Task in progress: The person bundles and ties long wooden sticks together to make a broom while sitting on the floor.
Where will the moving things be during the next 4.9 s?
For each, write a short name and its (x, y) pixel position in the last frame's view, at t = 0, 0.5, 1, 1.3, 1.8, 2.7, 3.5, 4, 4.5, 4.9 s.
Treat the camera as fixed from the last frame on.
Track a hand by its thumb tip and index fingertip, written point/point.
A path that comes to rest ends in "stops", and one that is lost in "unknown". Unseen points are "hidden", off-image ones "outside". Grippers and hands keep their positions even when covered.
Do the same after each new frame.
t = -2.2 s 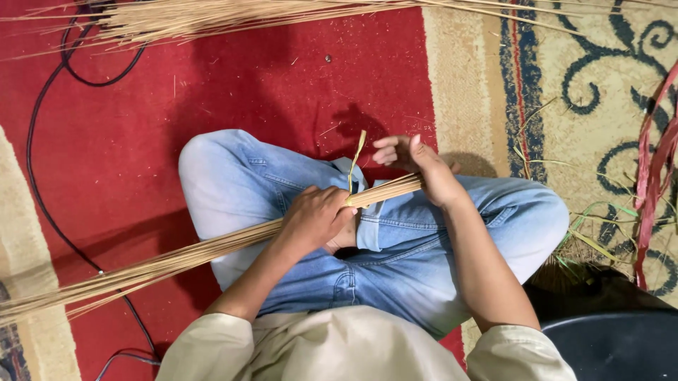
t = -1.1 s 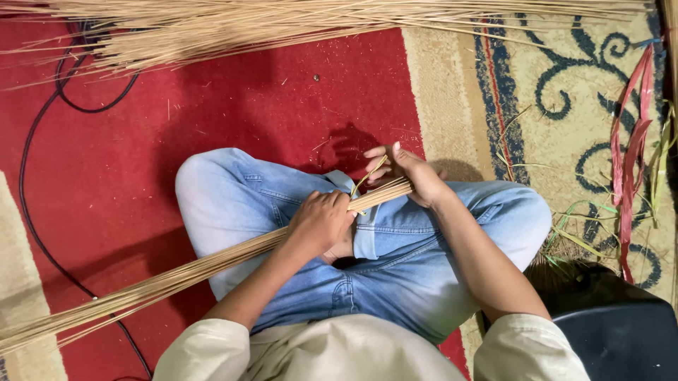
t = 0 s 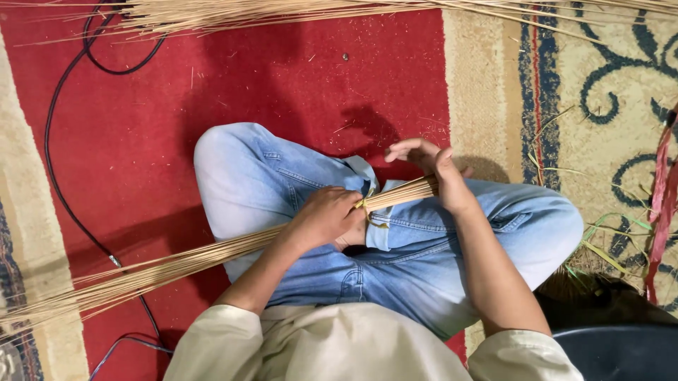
bundle of thin broom sticks: (212, 254) (219, 247) (216, 255) (213, 258) (224, 244) (223, 271) (233, 274) (215, 282) (179, 194) (181, 166)
yellow raffia string: (366, 206) (367, 205) (368, 197) (366, 204) (369, 204) (370, 199) (389, 203) (388, 195) (392, 180) (387, 173)
left hand: (363, 209)/(357, 207) (365, 211)/(361, 209) (372, 201)/(362, 203) (365, 207)/(355, 211) (371, 211)/(359, 212) (364, 207)/(361, 198) (393, 209)/(379, 212) (344, 230)/(337, 220) (332, 195)/(319, 182) (331, 179)/(318, 166)
right hand: (454, 149)/(390, 146) (444, 144)/(385, 159) (440, 129)/(401, 129) (438, 144)/(387, 148) (446, 144)/(386, 157) (395, 158)/(385, 154) (438, 144)/(390, 169) (416, 141)/(404, 135) (423, 144)/(417, 163) (424, 139)/(416, 161)

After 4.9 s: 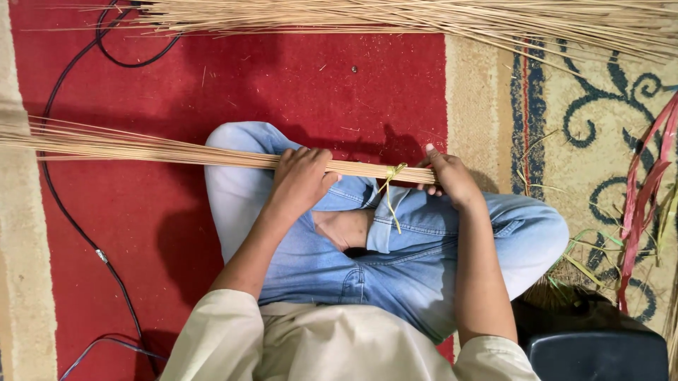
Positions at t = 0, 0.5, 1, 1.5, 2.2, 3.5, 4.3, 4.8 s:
bundle of thin broom sticks: (193, 153) (192, 154) (195, 158) (201, 158) (210, 158) (255, 102) stops
yellow raffia string: (391, 175) (386, 176) (380, 181) (382, 167) (381, 161) (395, 133) (389, 142) (394, 138)
left hand: (338, 176)/(326, 164) (334, 177)/(327, 164) (327, 178)/(317, 176) (355, 167)/(353, 153) (383, 163)/(372, 168) (393, 142)/(376, 139) (382, 151)/(379, 150) (382, 152)/(379, 150)
right hand: (426, 144)/(417, 166) (426, 144)/(415, 157) (396, 168)/(409, 176) (393, 180)/(399, 160) (390, 179)/(391, 160) (418, 153)/(423, 136) (397, 147)/(398, 137) (406, 138)/(403, 126)

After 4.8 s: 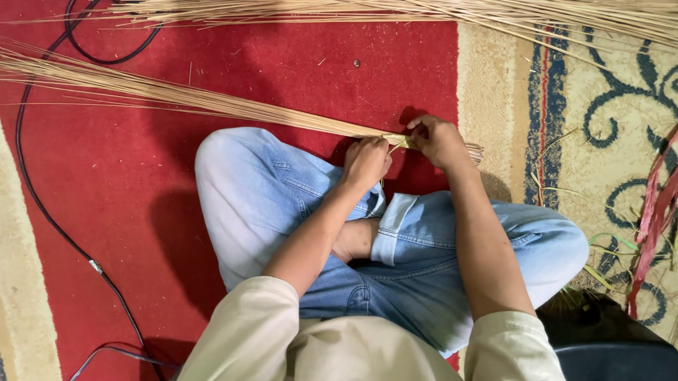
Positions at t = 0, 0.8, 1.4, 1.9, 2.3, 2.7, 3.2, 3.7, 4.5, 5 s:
bundle of thin broom sticks: (244, 108) (242, 107) (243, 108) (247, 107) (244, 106) (240, 112) (242, 126) (243, 117) (250, 112) (251, 111)
yellow raffia string: (398, 141) (402, 140) (405, 140) (406, 138) (404, 136) (407, 144) (407, 148) (404, 137) (403, 132) (409, 127)
left hand: (386, 156)/(382, 153) (384, 154)/(383, 152) (384, 155)/(382, 151) (384, 152)/(387, 149) (384, 152)/(382, 147) (372, 144)/(375, 135) (368, 149)/(373, 134) (374, 144)/(372, 135) (397, 154)/(391, 142) (403, 133)/(399, 136)
right hand: (412, 142)/(409, 128) (419, 129)/(415, 110) (425, 117)/(424, 117) (424, 109)/(420, 108) (416, 108)/(421, 106) (411, 154)/(423, 130) (417, 147)/(407, 136) (403, 136)/(406, 130) (406, 120)/(409, 119) (404, 134)/(400, 123)

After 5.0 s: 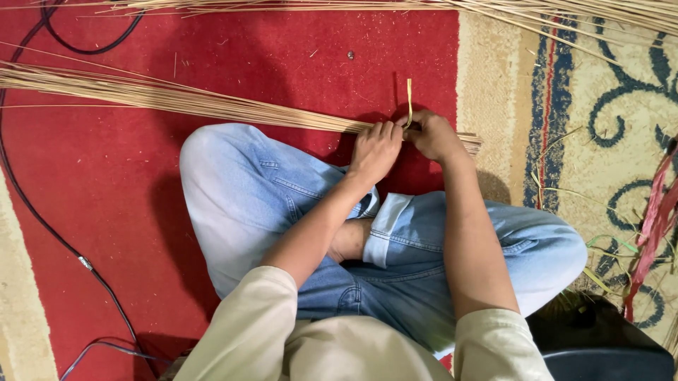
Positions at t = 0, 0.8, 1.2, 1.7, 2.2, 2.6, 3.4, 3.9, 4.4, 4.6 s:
bundle of thin broom sticks: (240, 109) (238, 109) (235, 108) (230, 111) (228, 110) (227, 111) (229, 110) (232, 110) (222, 109) (222, 110)
yellow raffia string: (406, 126) (402, 128) (396, 133) (393, 134) (398, 135) (396, 136) (395, 133) (398, 133) (392, 135) (387, 134)
left hand: (399, 133)/(395, 136) (395, 142)/(392, 134) (382, 139)/(372, 135) (390, 148)/(383, 137) (388, 143)/(384, 137) (386, 140)/(383, 136) (383, 122)/(382, 126) (388, 137)/(390, 135) (382, 131)/(385, 130) (377, 126)/(381, 126)
right hand: (400, 133)/(396, 122) (397, 133)/(395, 122) (398, 135)/(393, 125) (395, 128)/(395, 125) (401, 122)/(394, 119) (415, 110)/(407, 99) (421, 103)/(412, 109) (424, 95)/(415, 101) (419, 153)/(429, 125) (436, 151)/(449, 130)

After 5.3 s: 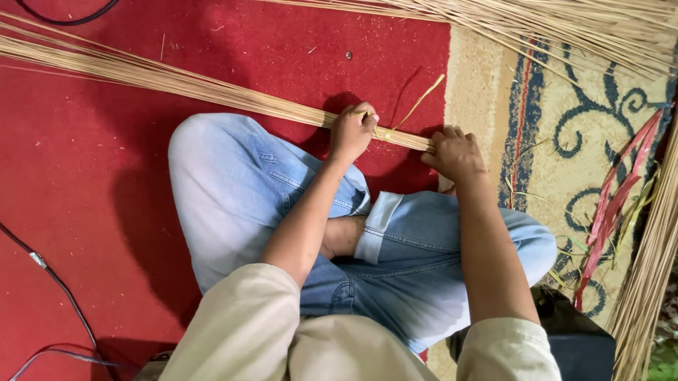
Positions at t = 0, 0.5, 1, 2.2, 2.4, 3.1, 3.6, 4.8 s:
bundle of thin broom sticks: (227, 95) (218, 92) (220, 92) (216, 88) (215, 92) (209, 90) (212, 92) (209, 97)
left hand: (375, 116)/(375, 116) (375, 122)/(377, 125) (373, 119)/(377, 118) (379, 137)/(378, 129) (379, 140)/(378, 131) (377, 139)/(375, 131) stops
right hand: (415, 158)/(437, 143) (416, 158)/(432, 148) (418, 156)/(433, 151) (487, 113)/(441, 117) (478, 114)/(440, 122) (441, 119)/(441, 138) (434, 121)/(444, 141) (399, 144)/(408, 130)

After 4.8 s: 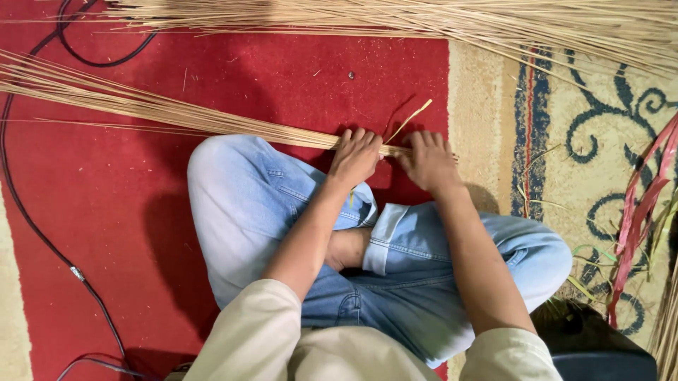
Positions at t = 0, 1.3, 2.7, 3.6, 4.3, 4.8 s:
left hand: (380, 158)/(376, 149) (376, 171)/(374, 169) (373, 146)/(376, 155) (383, 175)/(384, 180) (383, 170)/(378, 175) (380, 157)/(377, 161)
right hand: (401, 157)/(410, 143) (373, 125)/(368, 130) (382, 121)/(379, 127) (370, 118)/(366, 121) (373, 116)/(367, 125) (376, 123)/(374, 130)

